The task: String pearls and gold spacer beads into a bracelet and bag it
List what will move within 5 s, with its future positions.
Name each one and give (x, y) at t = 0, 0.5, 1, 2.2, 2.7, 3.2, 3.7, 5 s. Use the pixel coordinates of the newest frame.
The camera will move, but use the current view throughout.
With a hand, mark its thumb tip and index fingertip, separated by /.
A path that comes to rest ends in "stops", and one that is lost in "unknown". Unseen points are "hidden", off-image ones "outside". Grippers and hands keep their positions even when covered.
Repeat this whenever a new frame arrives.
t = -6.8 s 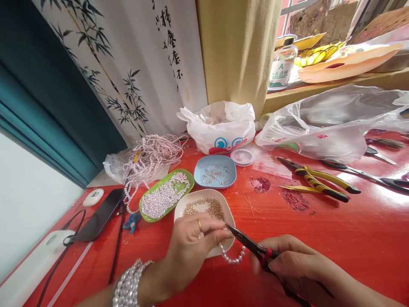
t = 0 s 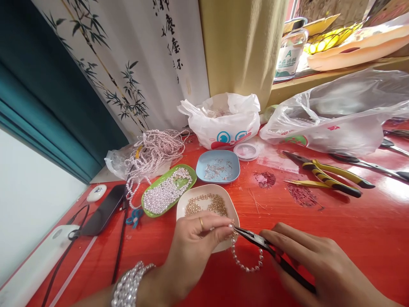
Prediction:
black and red needle-nose pliers: (272, 250) (271, 249) (271, 248) (270, 253) (270, 247) (274, 207) (278, 207) (278, 207)
pearl and gold bead bracelet: (247, 252) (247, 254) (248, 255) (249, 255) (249, 254) (251, 261) (259, 272) (320, 174)
left hand: (231, 228)/(236, 223) (233, 231)/(238, 226) (236, 228)/(234, 226) (239, 232)/(235, 225) (238, 228)/(235, 223) (239, 238)/(239, 234) (228, 218)/(230, 215) (240, 250)/(243, 249)
right hand: (280, 255)/(255, 242) (285, 256)/(257, 240) (284, 253)/(256, 241) (280, 259)/(262, 267) (280, 255)/(259, 245) (267, 215)/(264, 195) (241, 250)/(229, 241) (283, 149)/(282, 147)

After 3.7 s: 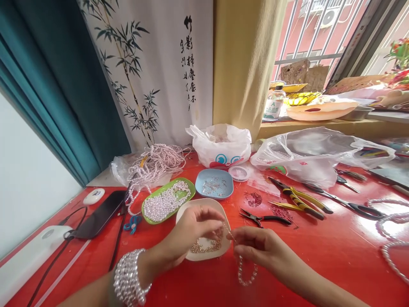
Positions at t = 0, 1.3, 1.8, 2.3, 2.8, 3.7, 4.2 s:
pearl and gold bead bracelet: (246, 266) (294, 198) (293, 197) (292, 195) (258, 231) (236, 200) (213, 191)
small clear plastic pouch: (264, 183) (264, 183) (261, 182) (259, 171) (208, 208) (202, 210) (193, 211)
left hand: (224, 223)/(225, 221) (232, 248)/(234, 251) (234, 246)/(233, 249) (220, 222)/(220, 213) (206, 201)/(203, 199) (216, 217)/(219, 220) (216, 214)/(219, 218)
right hand: (233, 249)/(223, 244) (268, 175)/(267, 173) (254, 174)/(255, 170) (269, 159)/(268, 177) (232, 191)/(224, 210) (212, 191)/(215, 192) (198, 177)/(197, 186)

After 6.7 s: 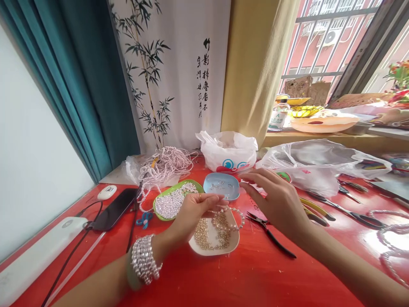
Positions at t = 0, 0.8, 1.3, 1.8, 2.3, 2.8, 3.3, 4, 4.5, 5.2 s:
pearl and gold bead bracelet: (230, 219) (225, 222) (223, 217) (212, 227) (211, 235) (206, 235) (209, 240) (207, 253) (202, 285) outside
small clear plastic pouch: (225, 217) (224, 219) (222, 215) (211, 225) (210, 232) (206, 233) (208, 236) (206, 248) (205, 292) outside
left hand: (219, 195)/(224, 199) (226, 202)/(233, 205) (217, 190)/(224, 195) (211, 199)/(218, 205) (207, 201)/(216, 207) (206, 205)/(213, 213) (206, 205)/(207, 207) (204, 215)/(204, 221) (222, 243)/(225, 241) outside
right hand: (242, 185)/(236, 185) (226, 195)/(224, 202) (260, 127)/(258, 130) unknown

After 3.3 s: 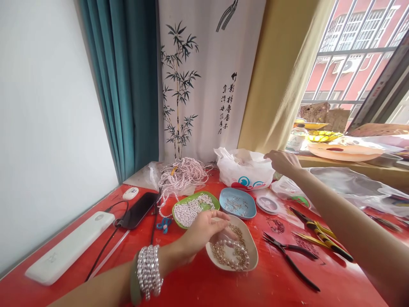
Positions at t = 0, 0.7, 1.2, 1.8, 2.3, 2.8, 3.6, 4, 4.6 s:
pearl and gold bead bracelet: (232, 254) (231, 266) (227, 298) outside outside outside stops
small clear plastic pouch: (231, 251) (230, 262) (233, 304) outside outside outside outside stops
left hand: (232, 220)/(230, 222) (231, 228)/(227, 234) (249, 258)/(248, 258) outside outside outside outside outside outside
right hand: (267, 163)/(266, 158) (257, 165)/(255, 160) (258, 281)/(239, 286) unknown

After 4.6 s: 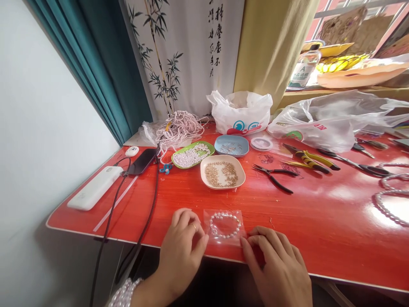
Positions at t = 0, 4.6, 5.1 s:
left hand: (204, 232)/(203, 242) (154, 157)/(148, 152) (158, 121)/(153, 119)

